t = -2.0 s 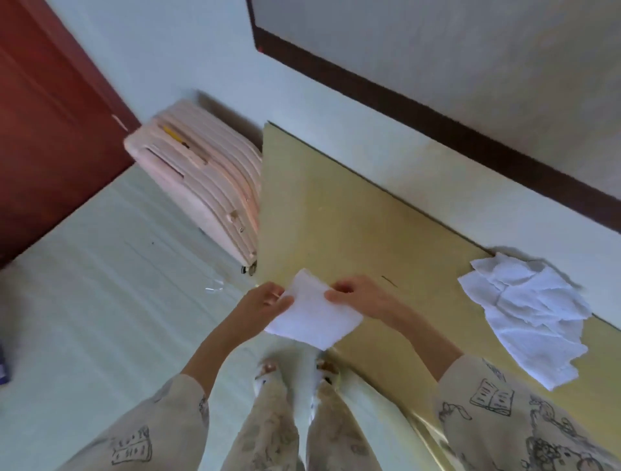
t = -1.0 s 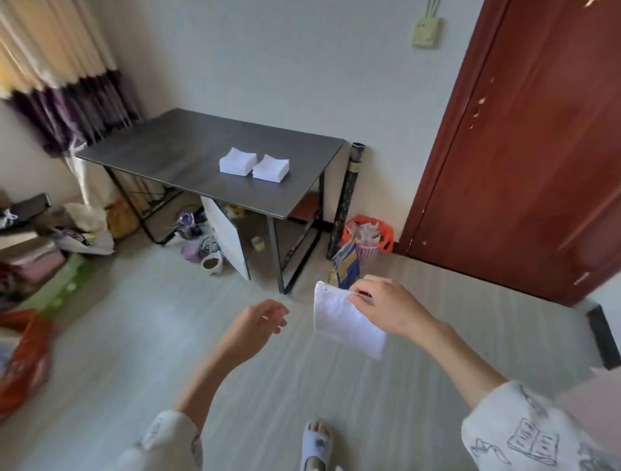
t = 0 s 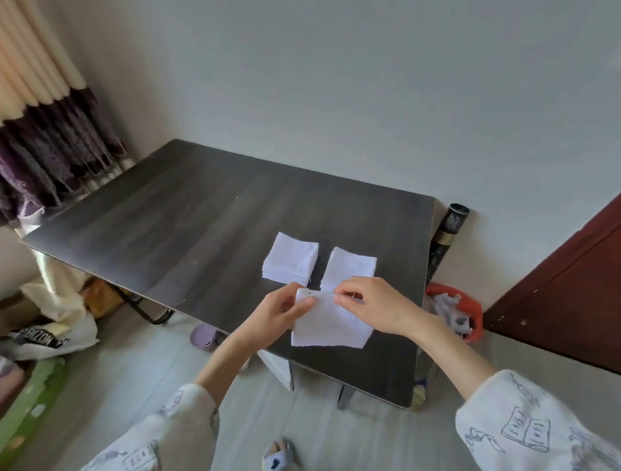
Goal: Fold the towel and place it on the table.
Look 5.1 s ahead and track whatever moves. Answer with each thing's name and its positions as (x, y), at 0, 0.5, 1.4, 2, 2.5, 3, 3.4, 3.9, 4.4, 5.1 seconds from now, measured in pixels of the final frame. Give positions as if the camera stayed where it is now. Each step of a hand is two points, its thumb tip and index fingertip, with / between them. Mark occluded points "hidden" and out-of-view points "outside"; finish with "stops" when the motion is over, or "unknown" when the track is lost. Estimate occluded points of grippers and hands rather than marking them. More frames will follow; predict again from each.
white towel: (328, 321) (330, 260) (350, 258) (350, 260) (346, 252) hidden hidden hidden hidden hidden
left hand: (313, 296)/(307, 307) (322, 238)/(327, 251) (340, 246)/(340, 249) (336, 248)/(330, 246) (356, 278)/(362, 277) outside unknown
right hand: (333, 294)/(329, 301) (347, 256)/(349, 260) (371, 254)/(376, 250) (376, 255)/(385, 254) (413, 323)/(417, 319) outside unknown

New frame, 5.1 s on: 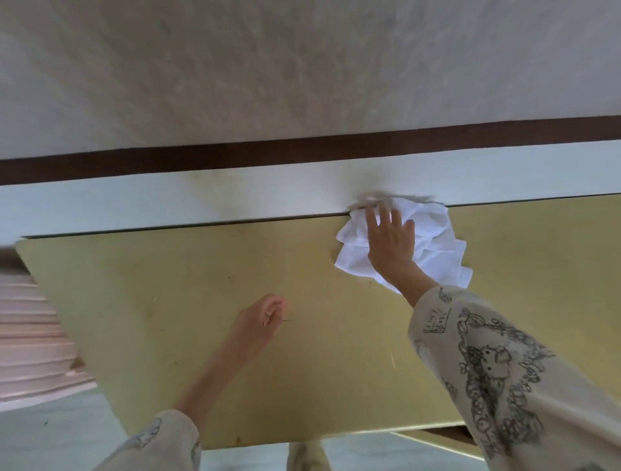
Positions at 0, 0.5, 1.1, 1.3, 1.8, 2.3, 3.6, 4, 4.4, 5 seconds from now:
white towel: (412, 225) (379, 232) (201, 327) (185, 329) (202, 288) (243, 375) (254, 344) (254, 344) (256, 343) (259, 341)
left hand: (282, 306)/(284, 302) (292, 268)/(298, 257) (162, 268)/(154, 273) (96, 238)/(92, 239) (111, 288)/(133, 279) (183, 398)/(175, 407) (210, 301)/(204, 301) (205, 297)/(197, 293) (236, 343)/(246, 325) (241, 346)/(242, 312)
right hand: (381, 247)/(375, 213) (386, 202)/(380, 203) (307, 175)/(331, 248) (292, 202)/(314, 255) (297, 289)/(284, 282) (320, 392)/(328, 402) (326, 325)/(324, 333) (321, 319)/(325, 325) (274, 349)/(283, 326) (271, 353)/(292, 319)

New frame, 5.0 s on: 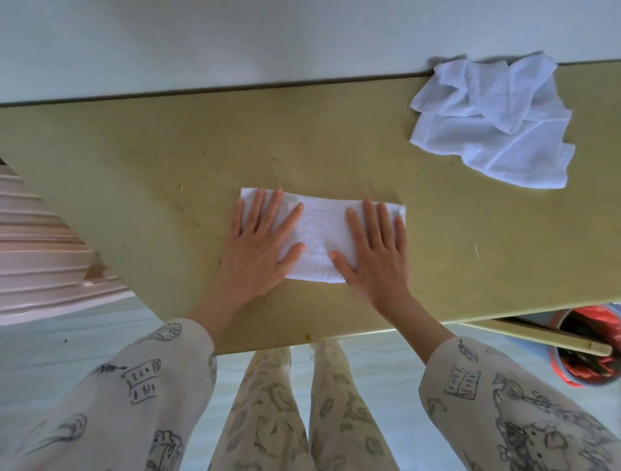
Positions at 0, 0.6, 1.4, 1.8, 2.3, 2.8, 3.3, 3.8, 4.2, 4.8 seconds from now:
white towel: (319, 236) (317, 239) (340, 230) (344, 225) (353, 231) (352, 231) (352, 231) (351, 236) (347, 237) (350, 247)
left hand: (299, 243)/(295, 203) (258, 236)/(236, 239) (314, 193)/(310, 196) (373, 219)/(363, 213) (335, 234)/(343, 219) (356, 257)/(348, 214) (361, 262)/(350, 216) (331, 223)/(331, 198) (336, 233)/(327, 195) (317, 245)/(315, 222)
right hand: (335, 249)/(354, 212) (304, 249)/(316, 213) (387, 220)/(373, 217) (384, 225)/(375, 232) (383, 221)/(377, 227) (386, 220)/(380, 226) (384, 241)/(391, 231) (382, 220)/(378, 197) (361, 229)/(372, 197) (372, 224)/(387, 219)

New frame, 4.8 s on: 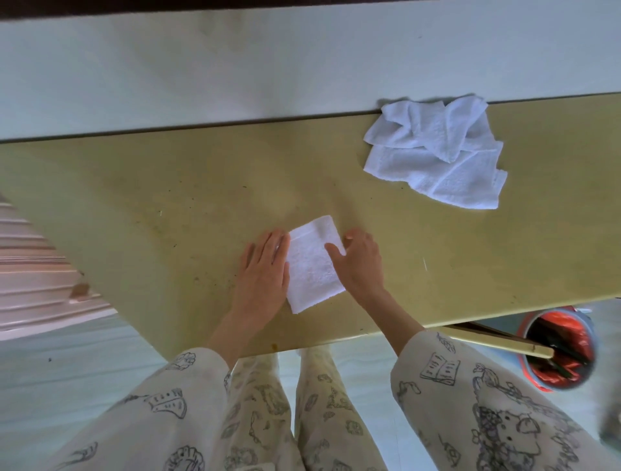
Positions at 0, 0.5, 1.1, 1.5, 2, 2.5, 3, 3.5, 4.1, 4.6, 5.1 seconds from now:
white towel: (312, 263) (303, 285) (92, 421) hidden hidden hidden hidden hidden outside outside outside
left hand: (282, 261)/(282, 241) (261, 275)/(269, 261) outside outside unknown
right hand: (331, 242)/(346, 237) (311, 253)/(322, 262) (50, 416)/(75, 391) unknown

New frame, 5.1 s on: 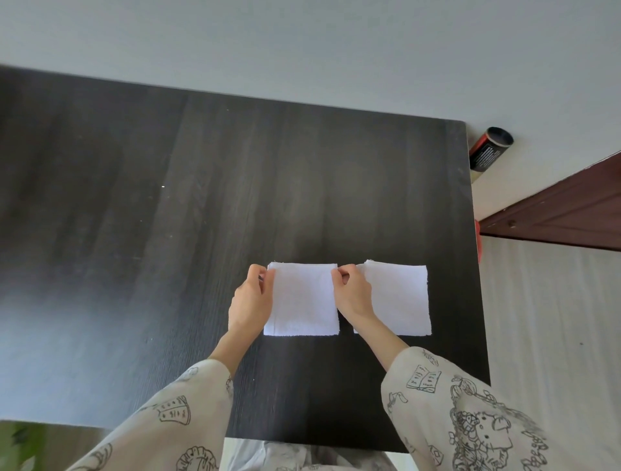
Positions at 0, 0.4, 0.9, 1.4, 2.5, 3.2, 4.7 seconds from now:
white towel: (302, 299) (302, 299) (303, 298) (315, 307) hidden hidden hidden
left hand: (269, 269)/(267, 277) (268, 268)/(266, 272) (284, 307)/(281, 278) (311, 311)/(306, 276) outside outside unknown
right hand: (337, 266)/(336, 271) (339, 269)/(337, 268) (313, 313)/(321, 281) (346, 318)/(356, 283) outside outside unknown

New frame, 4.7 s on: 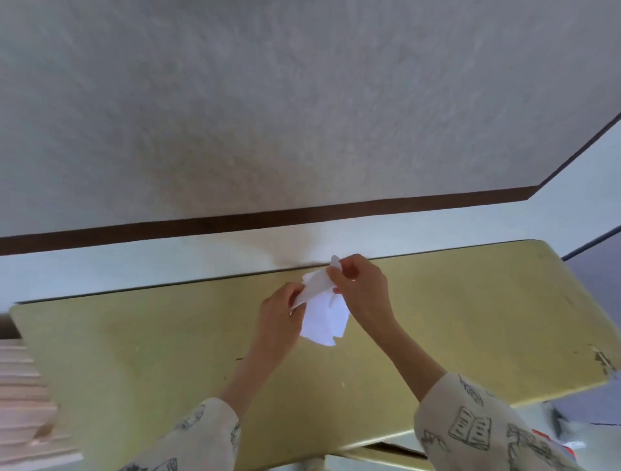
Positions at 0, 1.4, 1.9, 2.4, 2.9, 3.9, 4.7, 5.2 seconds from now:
white towel: (324, 306) (255, 376) (261, 376) stops
left hand: (299, 299)/(307, 294) (202, 415)/(205, 423) (201, 361)/(204, 365) (198, 358)/(202, 360) (202, 356)/(195, 356) (237, 343)/(242, 345) (247, 373)/(243, 350) (209, 363)/(192, 352)
right hand: (332, 264)/(335, 270) (314, 393)/(316, 392) (303, 336)/(299, 334) (303, 330)/(304, 332) (303, 330)/(300, 322) (272, 330)/(272, 331) (270, 364)/(284, 336) (238, 375)/(244, 347)

